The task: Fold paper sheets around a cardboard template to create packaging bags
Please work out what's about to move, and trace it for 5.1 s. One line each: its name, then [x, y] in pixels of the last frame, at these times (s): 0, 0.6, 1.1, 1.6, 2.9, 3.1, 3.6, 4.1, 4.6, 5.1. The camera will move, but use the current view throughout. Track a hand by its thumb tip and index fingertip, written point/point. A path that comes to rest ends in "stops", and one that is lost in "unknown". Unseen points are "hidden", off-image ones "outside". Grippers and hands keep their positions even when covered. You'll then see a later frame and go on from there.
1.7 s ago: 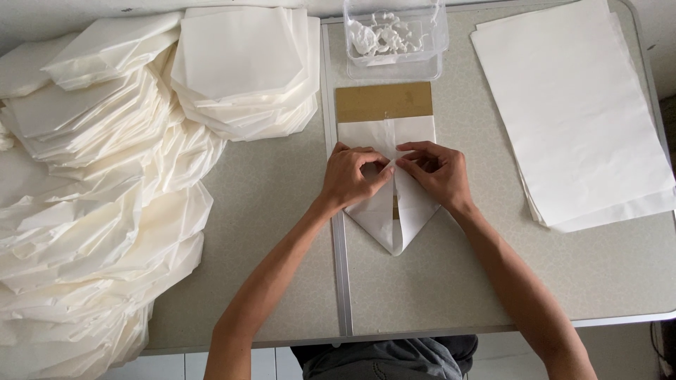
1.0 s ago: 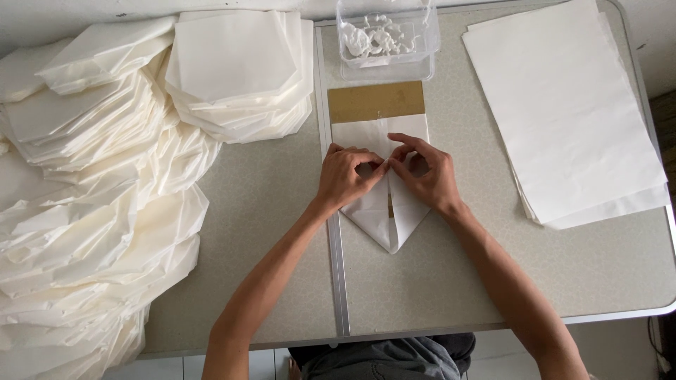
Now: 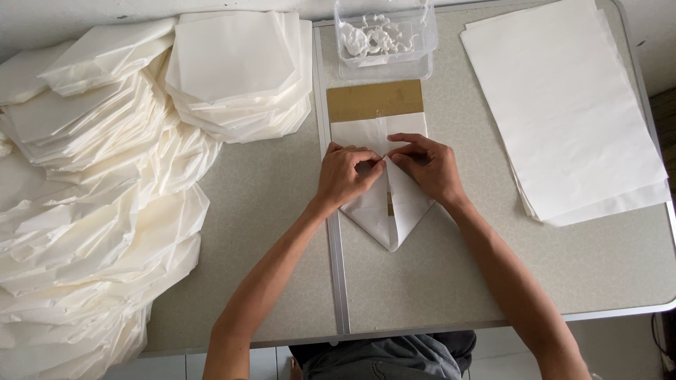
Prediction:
left hand: [384, 163]/[381, 168] [387, 169]/[381, 167] [388, 169]/[381, 149] [387, 166]/[385, 163] [380, 182]/[387, 155] [384, 177]/[385, 142] [370, 184]/[384, 151] [389, 178]/[389, 144] [381, 180]/[385, 149] [381, 167]/[386, 151]
right hand: [393, 158]/[390, 137] [389, 161]/[390, 139] [399, 173]/[398, 140] [427, 191]/[405, 142] [389, 176]/[400, 130] [395, 178]/[400, 134] [394, 176]/[399, 137] [394, 174]/[398, 141] [394, 174]/[397, 143] [390, 162]/[398, 132]

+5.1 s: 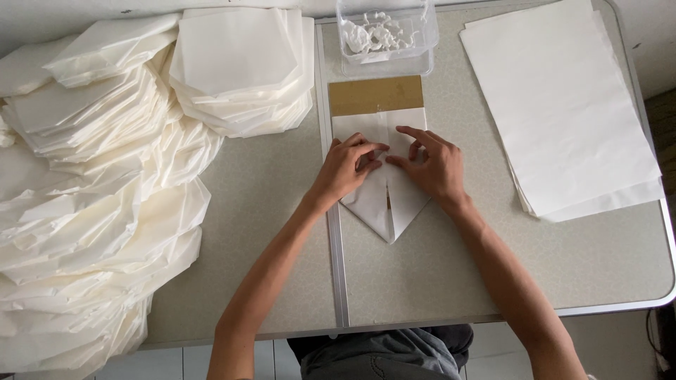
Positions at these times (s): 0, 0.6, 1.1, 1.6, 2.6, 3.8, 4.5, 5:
left hand: [382, 162]/[387, 146] [382, 160]/[383, 146] [376, 174]/[382, 148] [383, 162]/[386, 153] [375, 163]/[378, 160] [368, 162]/[368, 163] [379, 163]/[382, 155] [381, 162]/[382, 152]
right hand: [390, 157]/[399, 128] [399, 166]/[398, 139] [399, 168]/[400, 135] [397, 164]/[398, 141] [347, 189]/[358, 123] [345, 205]/[356, 131] [377, 261]/[377, 171] [382, 206]/[410, 130]

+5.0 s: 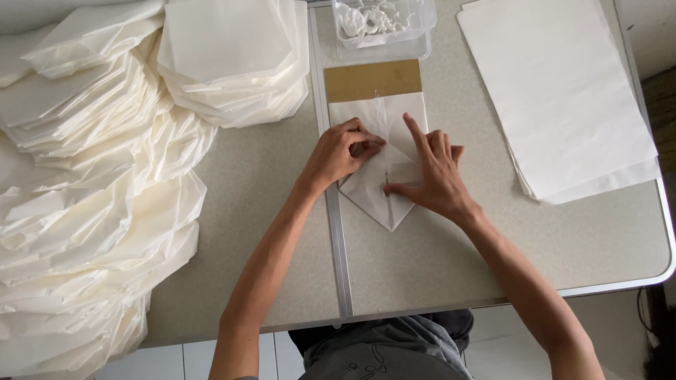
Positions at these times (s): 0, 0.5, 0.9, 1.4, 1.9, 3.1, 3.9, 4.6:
left hand: [380, 150]/[381, 141] [383, 153]/[384, 139] [386, 147]/[383, 136] [388, 146]/[381, 141] [389, 147]/[382, 140] [387, 148]/[387, 134] [383, 139]/[383, 130] [379, 181]/[381, 161]
right hand: [383, 195]/[410, 116] [417, 186]/[430, 120] [389, 190]/[393, 127] [418, 188]/[404, 138] [393, 192]/[403, 124] [392, 192]/[395, 135] [401, 172]/[401, 132] [407, 165]/[404, 161]

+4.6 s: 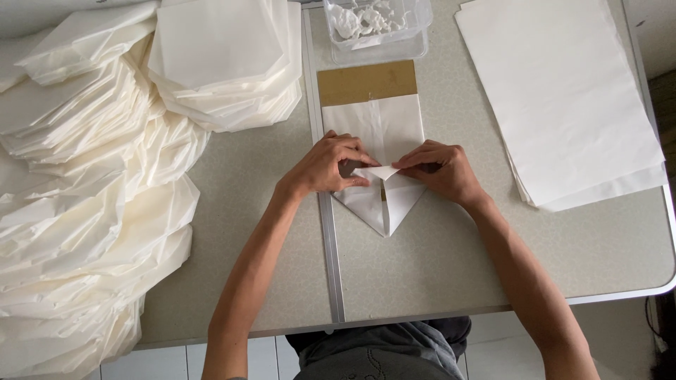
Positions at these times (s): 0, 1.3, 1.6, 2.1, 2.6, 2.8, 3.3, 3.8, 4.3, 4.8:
left hand: [372, 187]/[374, 166] [369, 182]/[374, 167] [380, 185]/[377, 172] [390, 189]/[374, 170] [389, 189]/[371, 173] [387, 183]/[372, 174] [386, 189]/[371, 173] stops
right hand: [401, 171]/[398, 166] [403, 174]/[391, 170] [402, 180]/[391, 176] [388, 180]/[388, 143] [408, 164]/[393, 132] [408, 173]/[392, 140] [382, 182]/[383, 144] [388, 174]/[387, 135] [380, 175]/[382, 143] [387, 165]/[393, 136]

